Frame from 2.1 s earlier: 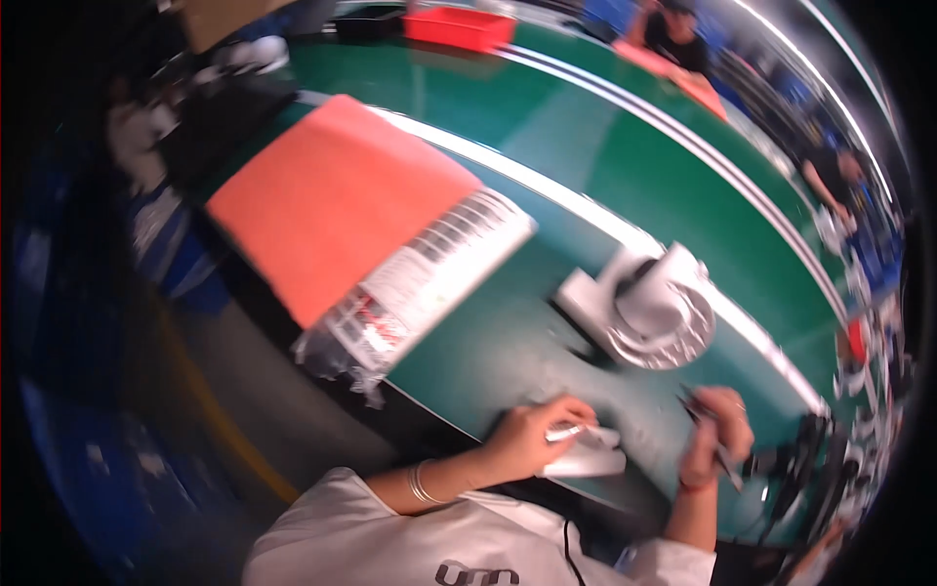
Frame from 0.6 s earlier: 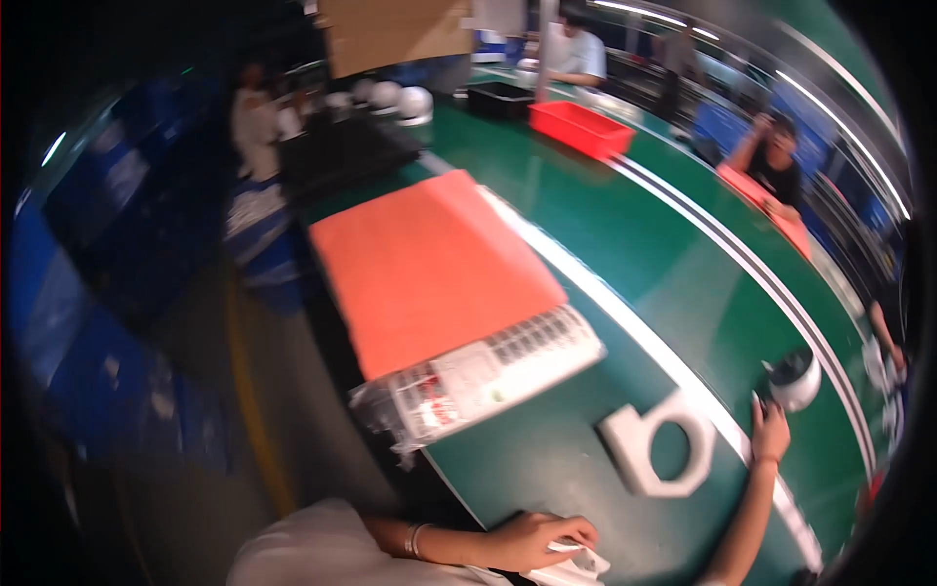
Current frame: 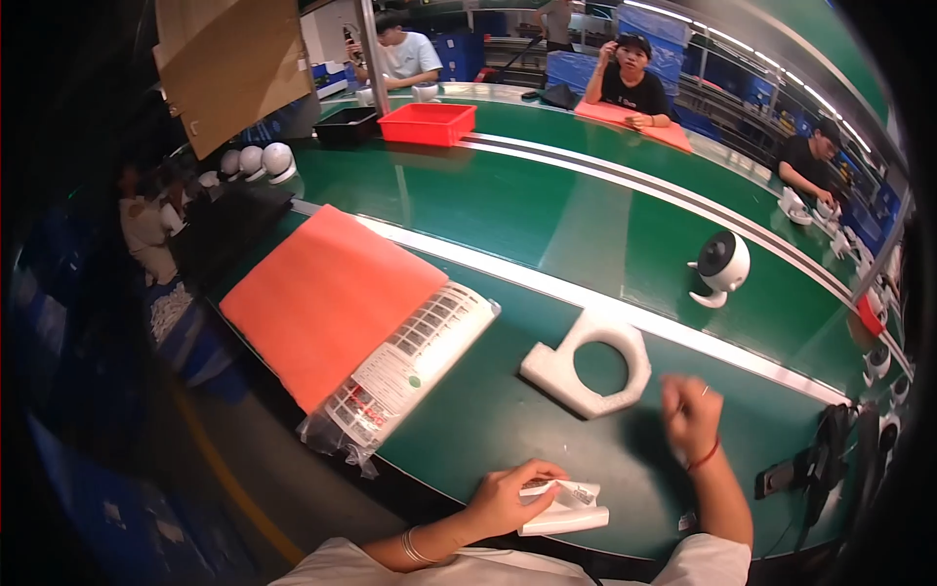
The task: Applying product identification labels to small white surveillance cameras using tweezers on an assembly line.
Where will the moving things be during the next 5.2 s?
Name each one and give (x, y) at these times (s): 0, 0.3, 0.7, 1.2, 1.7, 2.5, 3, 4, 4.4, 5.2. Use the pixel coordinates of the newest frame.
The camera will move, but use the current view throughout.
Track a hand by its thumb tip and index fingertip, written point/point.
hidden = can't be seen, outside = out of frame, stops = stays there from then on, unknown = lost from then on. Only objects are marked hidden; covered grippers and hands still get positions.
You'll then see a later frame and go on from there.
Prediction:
black tweezers: (648, 423) (587, 521) (605, 505) (608, 501) (622, 491) (617, 488) (615, 493) (611, 503) (609, 504) hidden
right hand: (668, 391)/(666, 381) (575, 505)/(581, 486) (587, 495)/(593, 479) (587, 490)/(590, 481) (601, 483)/(601, 473) (596, 481)/(595, 467) (589, 496)/(588, 482) (587, 492)/(586, 480) (590, 491)/(587, 482) (597, 492)/(592, 482)

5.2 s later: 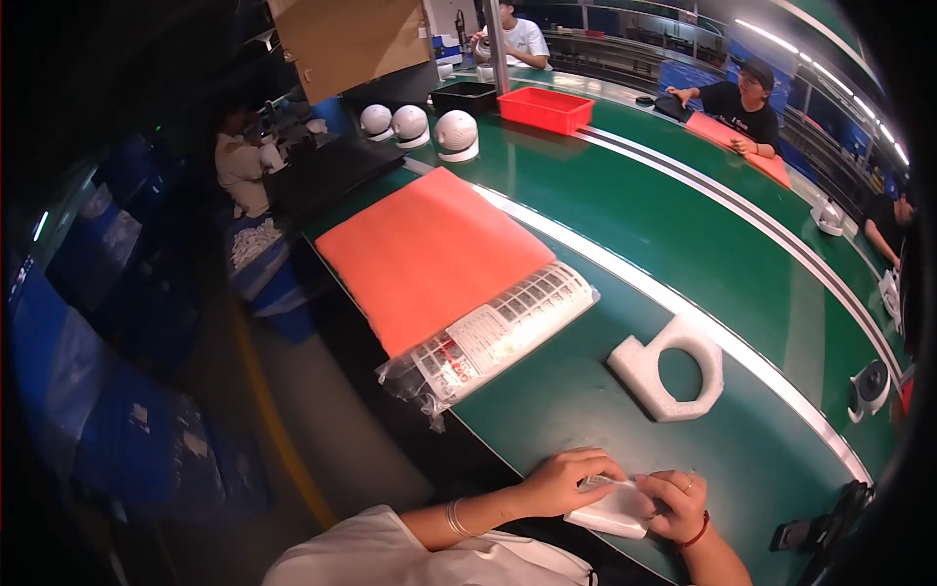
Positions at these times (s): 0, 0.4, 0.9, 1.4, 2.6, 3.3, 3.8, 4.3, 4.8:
white surveillance camera: (457, 135) (457, 135) (457, 135) (457, 135) (457, 135) (457, 135) (457, 135) (457, 135) (537, 163)
curled white label sheet: (609, 507) (611, 503) (612, 505) (613, 507) (611, 505) (617, 504) (615, 485) (590, 445) (586, 437)
black tweezers: hidden hidden hidden hidden hidden hidden hidden (590, 238) (636, 237)
left hand: (610, 486)/(618, 475) (610, 485)/(617, 471) (612, 485)/(618, 472) (613, 486)/(617, 473) (611, 488)/(616, 475) (615, 484)/(622, 467) (608, 466)/(615, 431) (583, 430)/(577, 416) (576, 427)/(573, 414)
right hand: (640, 496)/(639, 484) (639, 493)/(639, 483) (642, 493)/(644, 482) (642, 494)/(643, 482) (641, 495)/(640, 485) (647, 494)/(650, 475) (648, 481)/(654, 458) (587, 237)/(580, 212) (565, 210)/(565, 192)

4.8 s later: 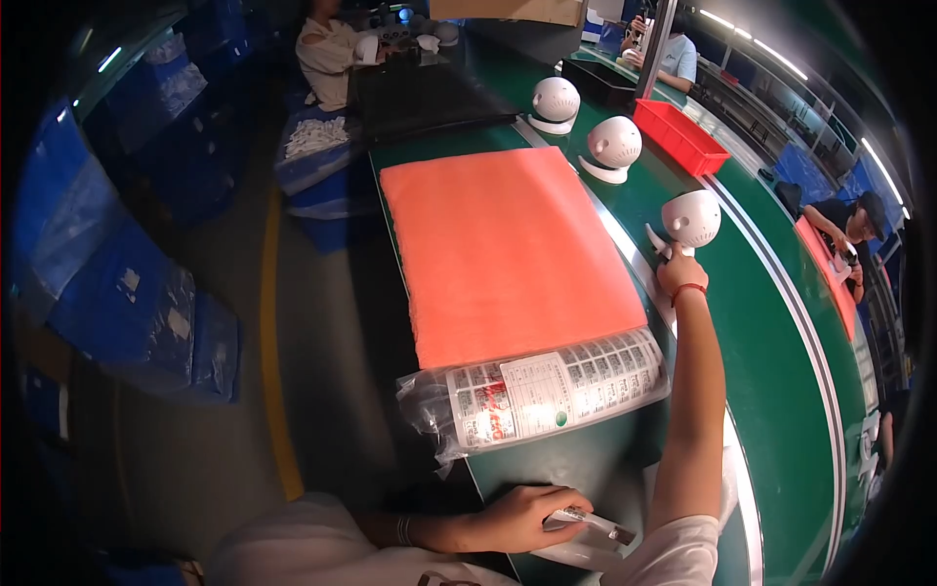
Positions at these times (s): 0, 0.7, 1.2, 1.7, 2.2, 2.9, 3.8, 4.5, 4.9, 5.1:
white surveillance camera: (688, 223) (780, 375) (744, 497) (718, 512) stops
curled white label sheet: (586, 539) (587, 542) (567, 546) (574, 567) (574, 567) (575, 573) stops
black tweezers: (729, 346) (785, 385) (749, 536) (713, 574) outside outside (644, 581) (671, 578) (637, 578) outside
left hand: (582, 524)/(585, 510) (585, 526)/(593, 507) (572, 527)/(576, 514) (586, 542)/(591, 530) (588, 535)/(588, 529) (574, 542)/(585, 542) (569, 543)/(580, 543) (571, 545)/(581, 543) (573, 547)/(581, 542) (580, 550)/(587, 542)
right hand: (666, 264)/(674, 243) (769, 384)/(783, 385) (729, 533)/(749, 525) outside outside outside (642, 573)/(658, 563) (658, 564)/(673, 554) (639, 571)/(655, 559) outside

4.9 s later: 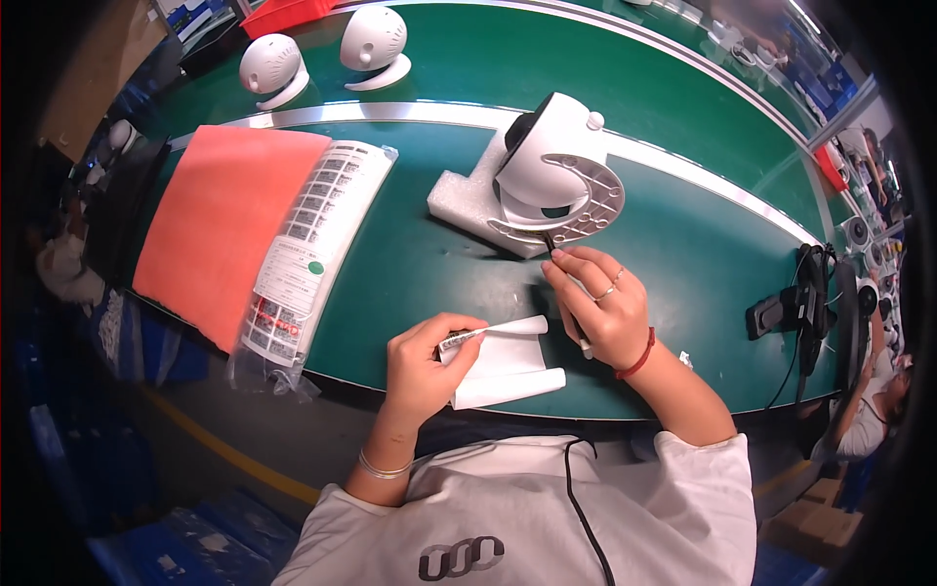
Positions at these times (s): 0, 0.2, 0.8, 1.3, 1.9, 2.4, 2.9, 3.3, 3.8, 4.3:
white surveillance camera: (558, 168) (558, 168) (551, 97) (615, 47) (636, 40) stops
white surveillance camera: (375, 45) (375, 45) (375, 45) (375, 45) (447, 31) (534, 48) (506, 186) stops
curled white label sheet: (507, 363) (506, 359) (508, 346) (499, 348) (495, 353) (496, 346) (506, 334) (510, 364) stops
black tweezers: (568, 297) (619, 317) (646, 91) hidden hidden (559, 68) (559, 205) (543, 358) (550, 336) (546, 340)
white foam ring holder: (482, 202) (482, 202) (482, 202) (482, 202) (487, 205) (433, 224) stops
left hand: (476, 337)/(475, 326) (484, 333)/(478, 321) (493, 331)/(479, 309) (478, 335)/(470, 314) (467, 336)/(458, 318) (467, 323)/(457, 308) (477, 317)/(463, 293) (490, 336)/(491, 318) (494, 337)/(492, 321) (485, 329)/(487, 311)
right hand: (566, 290)/(553, 266) (601, 299)/(598, 280) (621, 108)/(653, 110) (605, 86)/(613, 85) (478, 91)/(471, 81) (565, 94)/(575, 76) (554, 211)/(568, 150) (512, 332)/(514, 316) (512, 332)/(508, 319) (514, 326)/(505, 311)

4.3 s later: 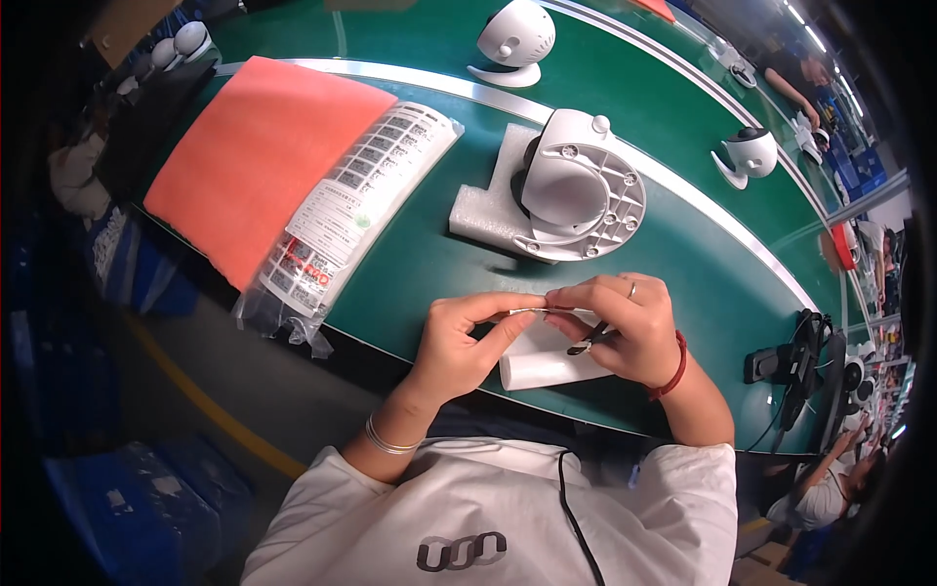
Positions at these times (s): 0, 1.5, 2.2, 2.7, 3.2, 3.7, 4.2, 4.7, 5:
white surveillance camera: (514, 40) (514, 40) (514, 40) (654, 94) (696, 127) (748, 266) (742, 274) stops
curled white label sheet: (549, 353) (534, 375) (545, 382) (556, 382) (552, 378) (554, 368) (547, 389) (547, 398) (539, 402)
black tweezers: (589, 338) (590, 356) (628, 198) (634, 147) (665, 158) (705, 296) (568, 374) (594, 350) (589, 358)
left hand: (529, 317)/(534, 301) (542, 341)/(523, 333) (539, 351)/(525, 340) (531, 356)/(534, 340) (535, 351)/(535, 335) (534, 332)/(535, 317) (532, 353)/(528, 345) stops
right hand: (558, 320)/(558, 303) (564, 346)/(561, 337) (678, 157)/(678, 155) (625, 146)/(633, 146) (659, 161)/(673, 164) (698, 293)/(708, 282) (555, 362)/(557, 351) (561, 368)/(558, 355) (564, 364)/(556, 358)

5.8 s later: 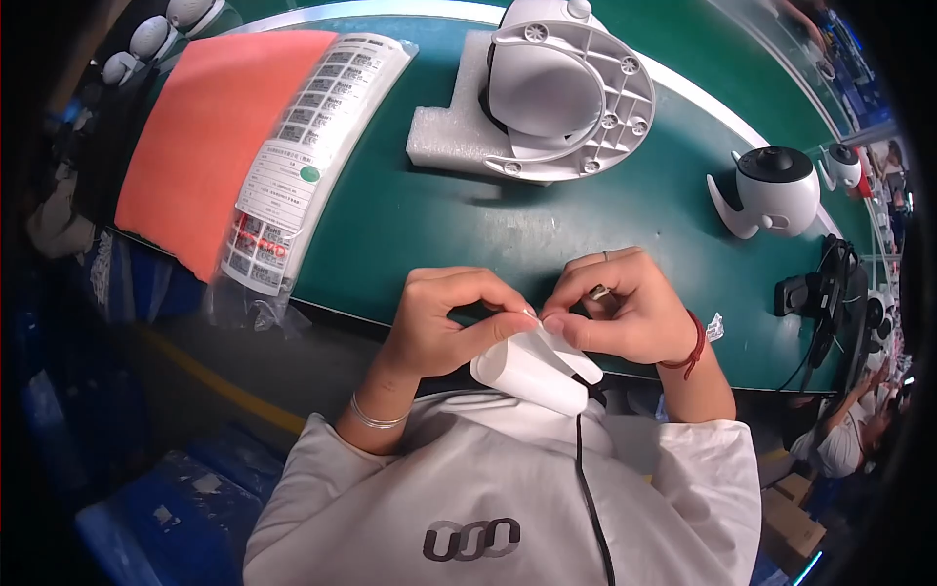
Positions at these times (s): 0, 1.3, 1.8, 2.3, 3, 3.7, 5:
curled white label sheet: (534, 366) (544, 325) (538, 297) (550, 291) (552, 301) (555, 300) (656, 418)
black tweezers: (597, 294) (707, 277) (612, 305) (642, 283) (626, 249) (641, 234) (664, 445)
left hand: (528, 322)/(517, 311) (515, 285)/(521, 271) (508, 267)/(496, 227) (498, 267)/(494, 221) (501, 276)/(502, 231) (505, 276)/(506, 234) (500, 266)/(511, 251)
right hand: (555, 326)/(556, 322) (735, 269)/(670, 242) (583, 300)/(584, 264) (625, 268)/(620, 250) (614, 247)/(593, 205) (609, 217)/(603, 192) (664, 435)/(657, 439)

